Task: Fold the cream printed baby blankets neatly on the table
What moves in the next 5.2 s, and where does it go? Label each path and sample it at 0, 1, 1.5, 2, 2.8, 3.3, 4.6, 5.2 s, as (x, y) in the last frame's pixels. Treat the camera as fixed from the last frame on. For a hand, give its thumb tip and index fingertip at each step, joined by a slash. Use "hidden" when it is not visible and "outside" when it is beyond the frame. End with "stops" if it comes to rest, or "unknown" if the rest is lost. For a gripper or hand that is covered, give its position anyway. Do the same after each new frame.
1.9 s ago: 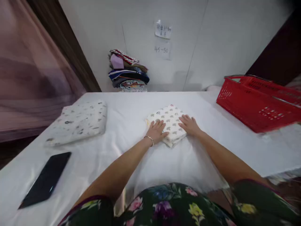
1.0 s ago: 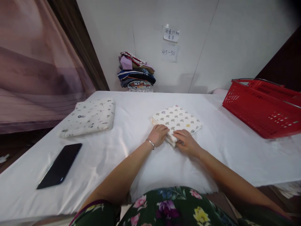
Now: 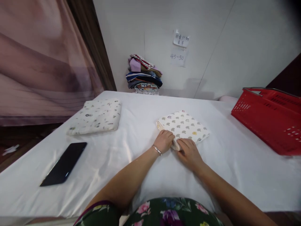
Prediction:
cream mushroom-print baby blanket: (182, 128) (182, 128) (184, 128) (178, 130) (176, 132) (176, 133) (175, 133) (173, 131)
left hand: (172, 140)/(175, 139) (158, 123)/(156, 120) (163, 120)/(160, 122) (156, 120)/(150, 117) (156, 119)/(149, 117) (156, 117)/(149, 117) (156, 119)/(150, 116) (156, 120)/(150, 117)
right hand: (178, 151)/(176, 142) (177, 150)/(173, 145) (177, 152)/(173, 146) (171, 154)/(166, 148) (189, 123)/(192, 126) (184, 116)/(186, 119) (184, 120)/(185, 115) (184, 133)/(183, 127)

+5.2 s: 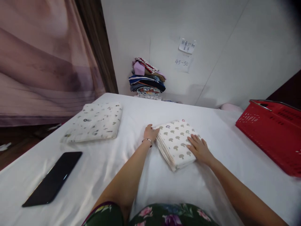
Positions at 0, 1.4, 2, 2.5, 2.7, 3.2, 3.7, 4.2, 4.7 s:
cream mushroom-print baby blanket: (177, 143) (176, 128) (163, 142) (164, 143) (164, 142) (164, 143) stops
left hand: (159, 129)/(152, 125) (158, 116)/(150, 105) (140, 163)/(150, 154) (151, 171)/(153, 160) (156, 164)/(157, 157) (155, 160)/(155, 159) (156, 156)/(156, 158) (157, 163)/(161, 159) (160, 160)/(161, 159)
right hand: (188, 146)/(187, 138) (190, 107)/(189, 96) (186, 154)/(184, 144) (191, 161)/(185, 150) (188, 159)/(183, 151) (186, 158)/(181, 154) (184, 154)/(181, 152) (185, 155)/(181, 153) (187, 160)/(182, 160)

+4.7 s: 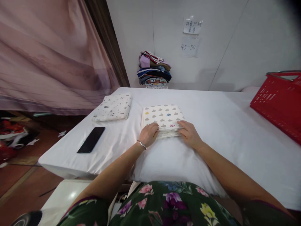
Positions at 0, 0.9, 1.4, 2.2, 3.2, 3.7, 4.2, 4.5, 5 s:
left hand: (158, 131)/(159, 131) (161, 133)/(162, 134) (161, 136)/(161, 137) (159, 136)/(161, 134) (158, 137)/(158, 139) (157, 137)/(159, 138) (158, 136)/(159, 136) (169, 135)/(171, 134) (184, 131)/(183, 133)
right hand: (182, 132)/(178, 133) (180, 132)/(176, 133) (176, 135)/(175, 134) (176, 136)/(173, 135) (179, 136)/(175, 133) (190, 132)/(187, 128) (188, 136)/(187, 130) (189, 133)/(187, 129) (189, 132)/(188, 128)

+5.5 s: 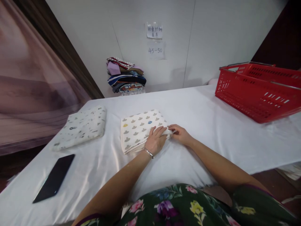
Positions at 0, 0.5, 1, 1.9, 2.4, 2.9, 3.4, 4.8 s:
cream mushroom-print baby blanket: (143, 129) (143, 129) (144, 129) (142, 131) (143, 131) (142, 131) (144, 131) (146, 123)
left hand: (165, 138)/(167, 137) (166, 138)/(167, 137) (152, 144)/(155, 135) (125, 145)/(122, 140) (126, 140)/(122, 136) (125, 134)/(122, 134) (124, 132)/(122, 135) (127, 123)/(120, 120)
right hand: (170, 135)/(168, 131) (170, 135)/(166, 130) (171, 136)/(166, 132) (167, 142)/(159, 134) (164, 146)/(156, 136) (160, 141)/(155, 133) (154, 130)/(153, 124) (156, 110)/(160, 103)

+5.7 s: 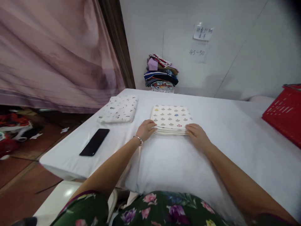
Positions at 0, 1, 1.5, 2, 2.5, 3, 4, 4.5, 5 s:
cream mushroom-print baby blanket: (172, 119) (172, 119) (172, 119) (172, 120) (173, 118) (173, 119) (184, 127) (183, 128) (182, 127)
left hand: (156, 129)/(157, 126) (159, 133)/(160, 129) (163, 134)/(163, 128) (161, 132)/(163, 128) (165, 134)/(172, 126) (157, 118)/(155, 114) (162, 124)/(157, 122) (165, 116)/(162, 111) (163, 115)/(163, 114)
right hand: (188, 131)/(184, 128) (188, 133)/(184, 130) (189, 133)/(185, 128) (191, 135)/(186, 127) (198, 134)/(195, 127) (193, 124)/(196, 121) (199, 125)/(203, 120) (190, 111)/(195, 110) (191, 108)/(194, 100)

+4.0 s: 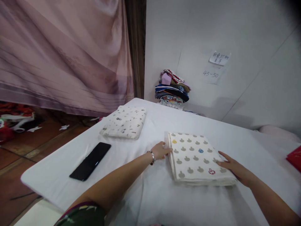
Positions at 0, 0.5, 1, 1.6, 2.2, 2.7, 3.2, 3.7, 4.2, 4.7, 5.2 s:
cream mushroom-print baby blanket: (198, 158) (195, 158) (195, 158) (198, 158) (189, 147) (187, 161) (187, 164) (184, 163) (179, 163) stops
left hand: (172, 150)/(166, 144) (176, 139)/(172, 131) (175, 139)/(173, 135) (176, 137)/(175, 136) (167, 157)/(173, 153) (167, 188)/(173, 176) (169, 190)/(171, 182) (165, 165)/(161, 164) (165, 168)/(162, 169) (164, 168)/(162, 170) (160, 165)/(161, 164)
right hand: (217, 159)/(219, 152) (204, 138)/(209, 136) (210, 138)/(211, 126) (208, 133)/(208, 123) (212, 159)/(212, 150) (225, 193)/(214, 179) (218, 196)/(210, 188) (173, 164)/(172, 152) (160, 148)/(167, 151) (164, 149)/(164, 149) (162, 152)/(164, 152)

